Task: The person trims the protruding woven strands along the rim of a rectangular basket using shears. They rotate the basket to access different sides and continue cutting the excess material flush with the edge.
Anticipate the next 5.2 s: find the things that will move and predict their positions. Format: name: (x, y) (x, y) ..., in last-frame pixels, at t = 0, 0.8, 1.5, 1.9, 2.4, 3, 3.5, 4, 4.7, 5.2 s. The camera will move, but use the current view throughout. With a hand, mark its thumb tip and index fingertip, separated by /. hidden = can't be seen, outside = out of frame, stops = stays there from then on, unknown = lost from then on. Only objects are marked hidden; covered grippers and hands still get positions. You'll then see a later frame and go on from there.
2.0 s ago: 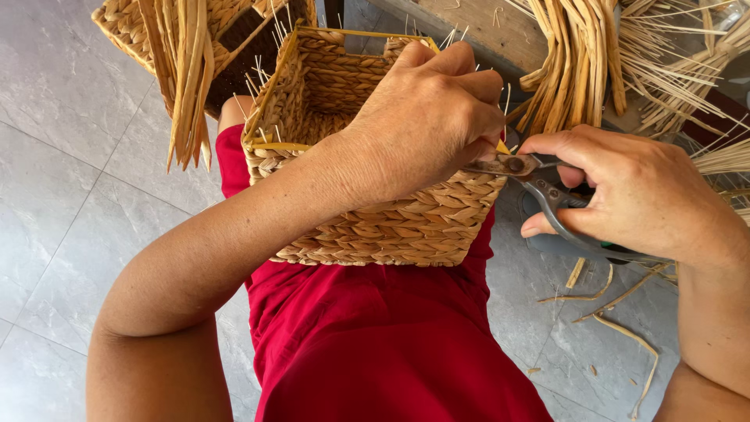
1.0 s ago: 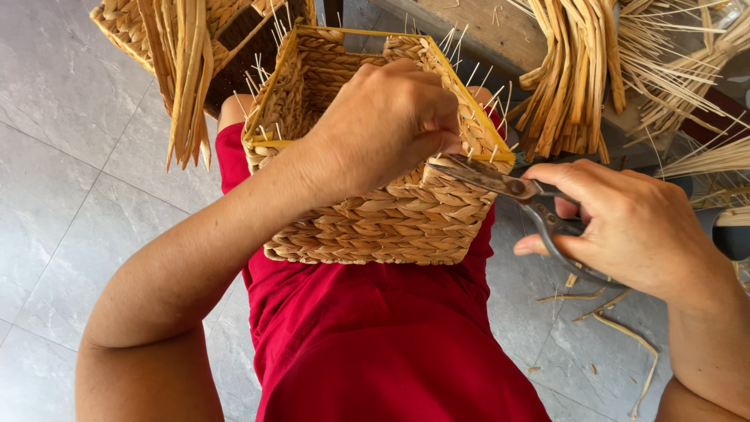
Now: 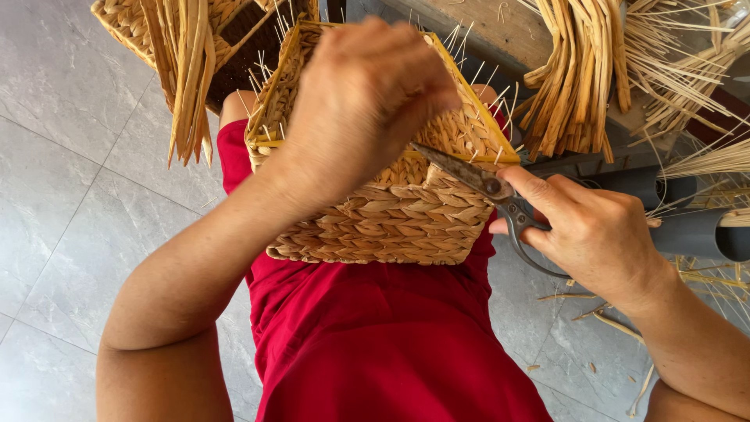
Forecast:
rectangular woven basket with yellow rim: (381, 158) (381, 145) (383, 145) (378, 144) (342, 124) (416, 125) (418, 107) (420, 108) (389, 118) (393, 124)
metal shears with gray loop handles: (500, 193) (480, 241) (475, 222) (561, 225) (545, 171) (569, 186) (589, 198) (592, 227) (548, 175) (545, 161)
left hand: (447, 102)/(428, 92) (469, 163)/(449, 162) (467, 170)/(442, 166) (478, 151)/(465, 147) (239, 2)/(259, 27) (208, 325)/(259, 228) (201, 111)/(235, 94) (198, 140)/(260, 159) (219, 53)/(253, 48) (369, 113)/(369, 85)
right hand: (498, 237)/(509, 174) (489, 221)/(483, 214) (490, 215)/(484, 196) (512, 224)/(540, 201) (523, 177)/(527, 166) (635, 133)/(615, 89) (582, 188)/(582, 149) (543, 229)/(561, 195) (509, 186)/(525, 168) (513, 181)/(526, 163)

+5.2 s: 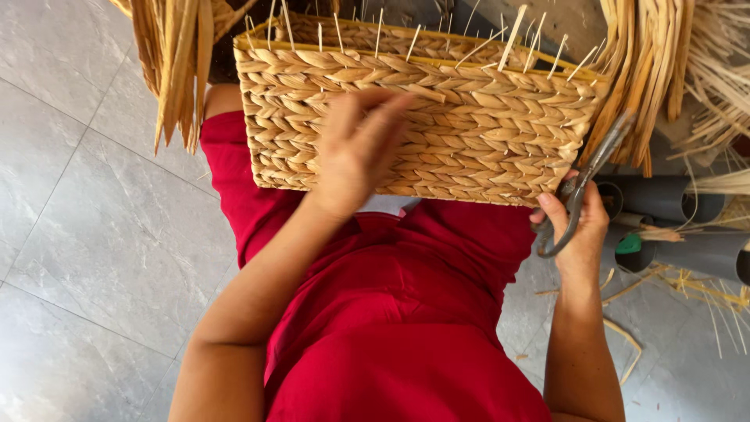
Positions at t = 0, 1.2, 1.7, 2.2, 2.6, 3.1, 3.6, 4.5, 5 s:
rectangular woven basket with yellow rim: (416, 117) (418, 112) (418, 108) (430, 110) (422, 105) (423, 107) (420, 110) (430, 103) (411, 113)
metal shears with gray loop handles: (582, 178) (466, 122) (567, 101) (653, 137) (603, 137) (582, 175) (562, 187) (549, 184) (578, 206)
left hand: (400, 119)/(406, 91) (419, 59)/(408, 57) (393, 170)/(402, 163) (470, 68)/(465, 9) (470, 58)/(460, 35) (471, 48)/(468, 7) (502, 134)/(509, 128) (534, 101)/(545, 100) (507, 184)/(506, 178)
right hand: (544, 195)/(561, 177) (457, 153)/(470, 98) (537, 138)/(573, 85) (629, 180)/(661, 121) (579, 164)/(599, 124) (553, 206)/(594, 165) (551, 213)/(574, 170) (539, 209)/(554, 162) (558, 228)/(590, 191)

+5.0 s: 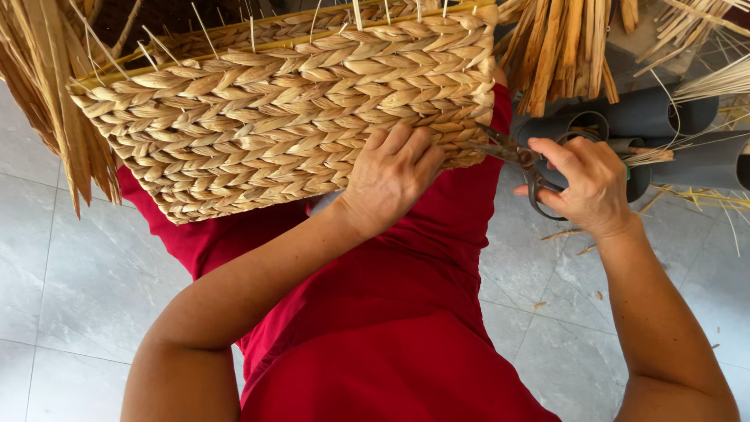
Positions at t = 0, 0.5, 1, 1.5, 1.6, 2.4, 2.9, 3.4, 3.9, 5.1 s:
rectangular woven basket with yellow rim: (299, 117) (306, 119) (307, 119) (300, 114) (297, 111) (306, 121) (306, 117) (300, 113) (298, 114) (276, 115)
metal shears with gray loop handles: (527, 161) (529, 171) (527, 178) (489, 176) (489, 177) (530, 65) (545, 60) (477, 47) (487, 50) (423, 49)
left hand: (433, 162)/(428, 156) (425, 154)/(422, 152) (456, 164)/(448, 160) (459, 154)/(458, 145) (454, 145)/(452, 133) (430, 214)/(450, 176) (431, 210)/(451, 169) (428, 208)/(451, 166) (428, 211)/(451, 168) (378, 188)/(378, 146)
right hand: (514, 188)/(536, 143) (516, 196)/(533, 152) (513, 203)/(532, 159) (482, 196)/(489, 155) (486, 201)/(491, 158) (537, 124)/(525, 53) (550, 111)/(540, 48) (482, 108)/(476, 27) (489, 96)/(481, 33) (425, 123)/(424, 26)

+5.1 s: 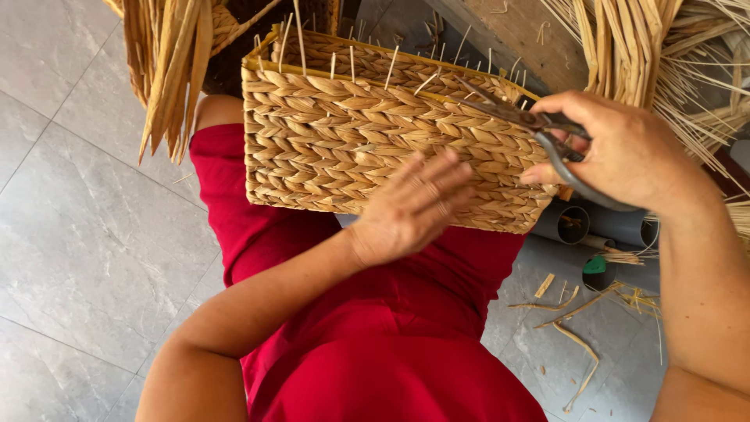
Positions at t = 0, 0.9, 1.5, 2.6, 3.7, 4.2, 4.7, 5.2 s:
rectangular woven basket with yellow rim: (393, 135) (385, 135) (390, 134) (388, 134) (385, 137) (379, 139) (410, 133) (417, 132)
metal shears with gray loop handles: (539, 127) (475, 110) (470, 104) (439, 85) (388, 65) (391, 52) (382, 163) (359, 153)
left hand: (446, 221)/(471, 187) (416, 169)/(417, 117) (413, 170)/(412, 117) (374, 151)/(362, 102) (375, 152)/(362, 101) (371, 158)/(360, 110) (283, 63)/(291, 42) (304, 82)/(284, 78)
right hand: (523, 182)/(541, 110) (464, 155)/(478, 101) (456, 151)/(473, 92) (431, 147)/(447, 78) (387, 122)/(389, 62) (384, 96)/(395, 53) (368, 172)/(378, 133) (352, 189)/(360, 128)

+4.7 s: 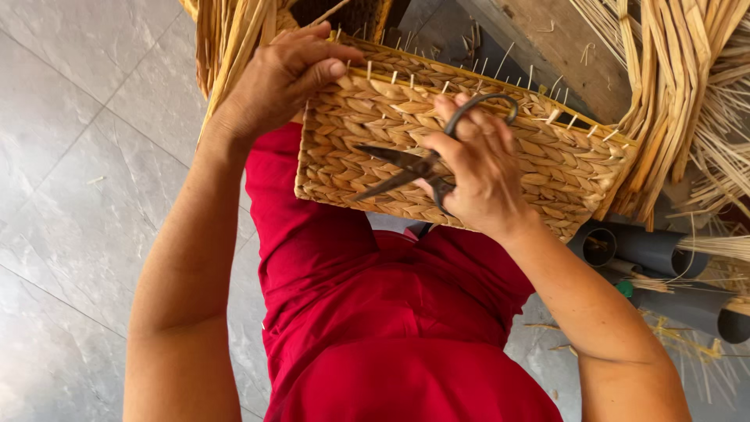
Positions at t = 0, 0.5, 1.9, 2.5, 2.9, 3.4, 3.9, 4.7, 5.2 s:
rectangular woven basket with yellow rim: (459, 141) (465, 140) (469, 143) (470, 147) (476, 149) (455, 142) (458, 144) (451, 146) (448, 145)
metal shears with gray loop handles: (428, 168) (407, 156) (481, 195) (437, 167) (468, 201) (507, 188) (551, 208) (570, 184) (617, 221)
left hand: (348, 66)/(356, 48) (360, 86)/(341, 80) (459, 113)/(449, 106) (438, 90)/(430, 100) (477, 78)/(469, 88) (506, 123)/(483, 113) (525, 123)/(519, 106) (567, 140)/(566, 124) (578, 136)/(578, 123)
right hand: (412, 175)/(430, 138) (396, 191)/(412, 132) (461, 205)/(489, 172) (425, 198)/(447, 145) (446, 211)/(480, 176) (487, 208)/(522, 165) (519, 207)/(567, 181) (541, 206)/(585, 162) (581, 209)/(618, 200)

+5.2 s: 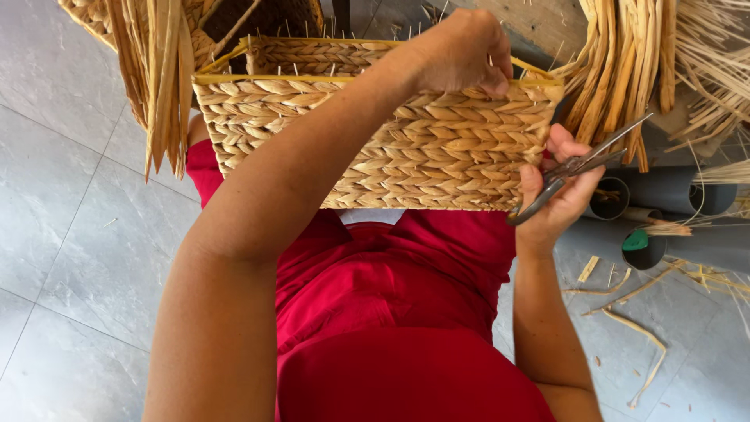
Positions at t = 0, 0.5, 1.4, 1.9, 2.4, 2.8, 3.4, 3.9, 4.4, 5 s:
rectangular woven basket with yellow rim: (375, 127) (388, 128) (364, 126) (355, 130) (347, 139) (367, 138) (372, 144) (371, 137) stops
metal shears with gray loop handles: (565, 171) (551, 167) (444, 149) (341, 124) (345, 126) (399, 202) (391, 204) (394, 205) (390, 205) (363, 169)
right hand: (523, 165)/(563, 147) (517, 162)/(549, 150) (424, 175)/(448, 129) (345, 157)/(336, 106) (349, 160)/(334, 110) (423, 222)/(392, 184) (417, 226)/(381, 189) (421, 221)/(383, 186) (418, 224)/(380, 189) (395, 190)/(356, 149)

